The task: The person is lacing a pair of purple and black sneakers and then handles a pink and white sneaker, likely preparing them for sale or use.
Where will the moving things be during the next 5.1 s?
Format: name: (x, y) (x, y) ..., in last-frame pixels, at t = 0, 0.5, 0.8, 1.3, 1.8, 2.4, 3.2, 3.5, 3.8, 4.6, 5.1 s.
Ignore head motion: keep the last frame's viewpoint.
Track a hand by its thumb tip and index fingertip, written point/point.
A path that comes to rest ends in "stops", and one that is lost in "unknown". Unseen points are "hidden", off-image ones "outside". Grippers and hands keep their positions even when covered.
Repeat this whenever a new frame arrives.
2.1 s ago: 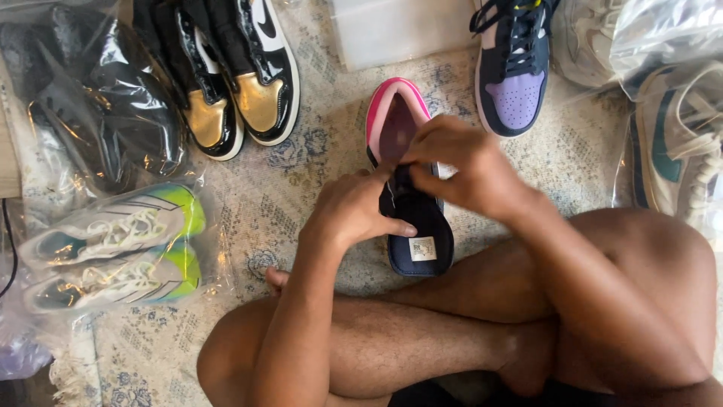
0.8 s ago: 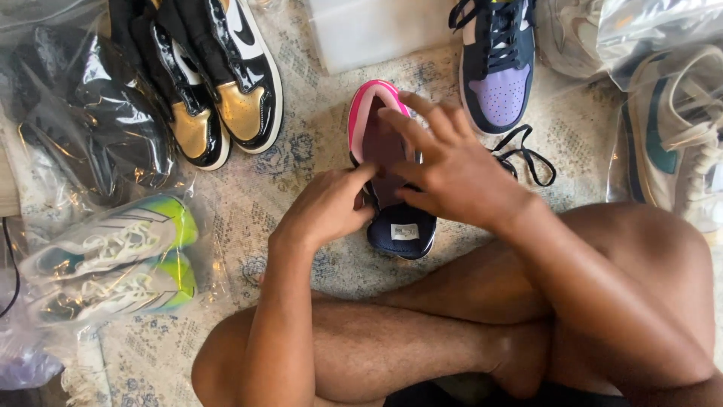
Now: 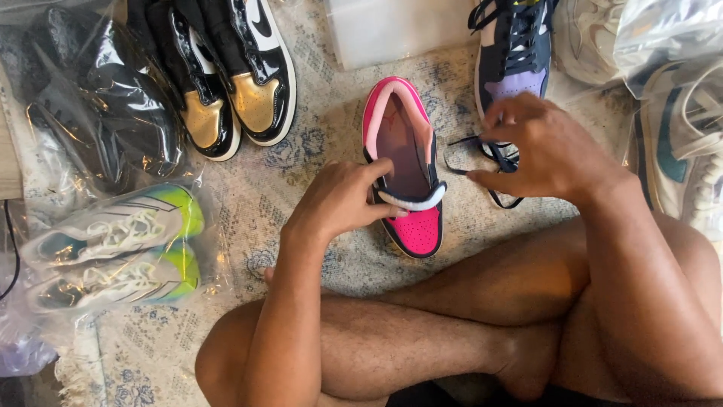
loose black shoelace: (500, 164) (534, 159) stops
left hand: (390, 218)/(385, 185) (397, 211)/(382, 168) (397, 202)/(382, 171) (384, 191)/(388, 150) (397, 186)/(391, 146) (420, 152)/(386, 142) (383, 175)/(385, 151) (386, 168)/(391, 150) (390, 163)/(396, 151) (385, 173)/(392, 160) (382, 167)/(390, 155)
right hand: (477, 173)/(481, 141) (441, 192)/(438, 160) (447, 178)/(441, 162) (436, 166)/(418, 132) (431, 155)/(429, 150) (424, 159)/(408, 123) (416, 188)/(395, 126) (399, 180)/(393, 125) (398, 178)/(395, 129) (397, 184)/(412, 145) (407, 161)/(411, 149)

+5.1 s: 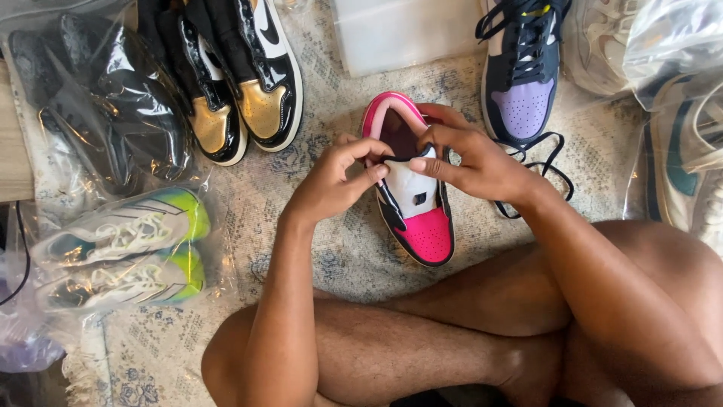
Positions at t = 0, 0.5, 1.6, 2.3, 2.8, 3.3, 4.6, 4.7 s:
left hand: (388, 174)/(396, 163) (393, 168)/(395, 166) (395, 195)/(387, 167) (392, 171)/(385, 174) (386, 164)/(385, 173) (397, 172)/(397, 173) (398, 167)/(394, 166) (397, 165)/(393, 167)
right hand: (413, 168)/(416, 157) (419, 154)/(424, 161) (420, 157)/(432, 166) (419, 176)/(433, 168) (411, 153)/(432, 162) (407, 164)/(423, 165) (412, 154)/(420, 158) (414, 152)/(420, 156)

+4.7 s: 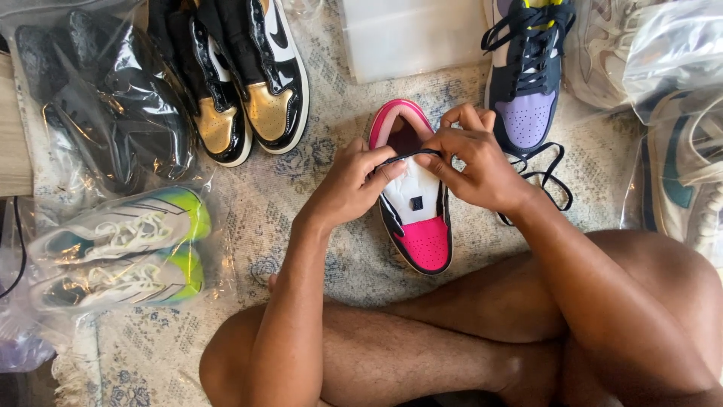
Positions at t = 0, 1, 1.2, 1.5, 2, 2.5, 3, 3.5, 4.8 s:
left hand: (402, 169)/(398, 171) (408, 179)/(389, 179) (405, 175)/(392, 175) (406, 172)/(390, 175) (407, 171)/(391, 176) (411, 169)/(396, 173) (433, 206)/(395, 166) (409, 198)/(397, 167) (404, 196)/(395, 179)
right hand: (420, 157)/(426, 161) (419, 172)/(427, 165) (421, 183)/(425, 160) (413, 195)/(421, 153) (412, 193)/(421, 153) (414, 178)/(427, 158) (416, 165)/(421, 159) (416, 165)/(420, 159) (421, 187)/(423, 168)

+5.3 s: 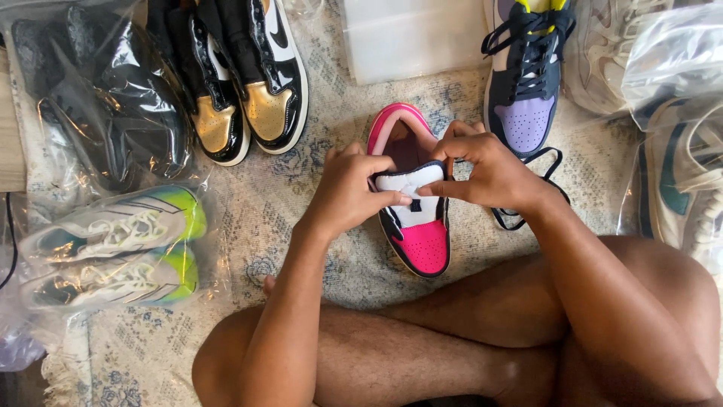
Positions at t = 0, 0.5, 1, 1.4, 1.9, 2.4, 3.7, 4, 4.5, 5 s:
pink, white and navy sneaker: (410, 190) (410, 188) (409, 189) (409, 189) (411, 190) (404, 206) (379, 127) (381, 130) (388, 133) (381, 127)
left hand: (403, 204)/(392, 179) (389, 201)/(389, 173) (400, 191)/(383, 172) (402, 187)/(379, 174) (420, 188)/(384, 134) (377, 184)/(388, 133) (280, 111)/(291, 93) (301, 137)/(295, 92) (307, 126)/(300, 97) (296, 98)/(287, 95)
right hand: (424, 193)/(433, 177) (414, 196)/(424, 177) (411, 173)/(412, 142) (415, 171)/(418, 152) (413, 175)/(419, 118) (440, 135)/(431, 100) (453, 141)/(454, 120) (457, 149)/(458, 119) (457, 167)/(466, 98) (432, 182)/(452, 96)

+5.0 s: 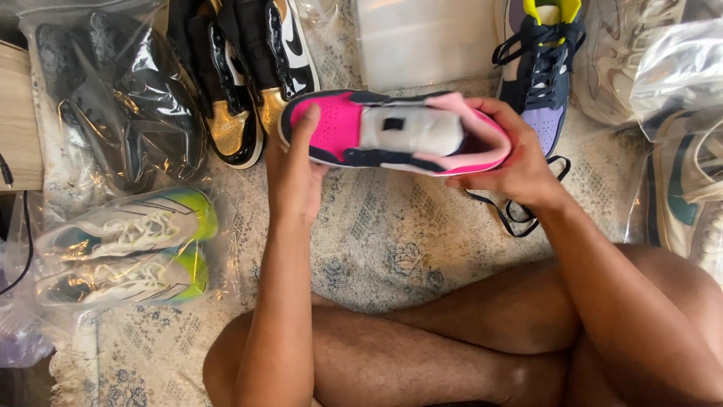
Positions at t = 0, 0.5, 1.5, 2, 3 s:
pink, white and navy sneaker: (393, 133) (393, 121) (430, 169) (421, 159) (417, 173)
left hand: (314, 105)/(305, 104) (287, 108)/(292, 105) (411, 195)/(429, 139) (416, 189)/(414, 152) (420, 162)/(417, 150)
right hand: (441, 186)/(461, 106) (486, 143)/(480, 73) (504, 158)/(492, 80) (435, 204)/(448, 109) (436, 158)/(445, 146)

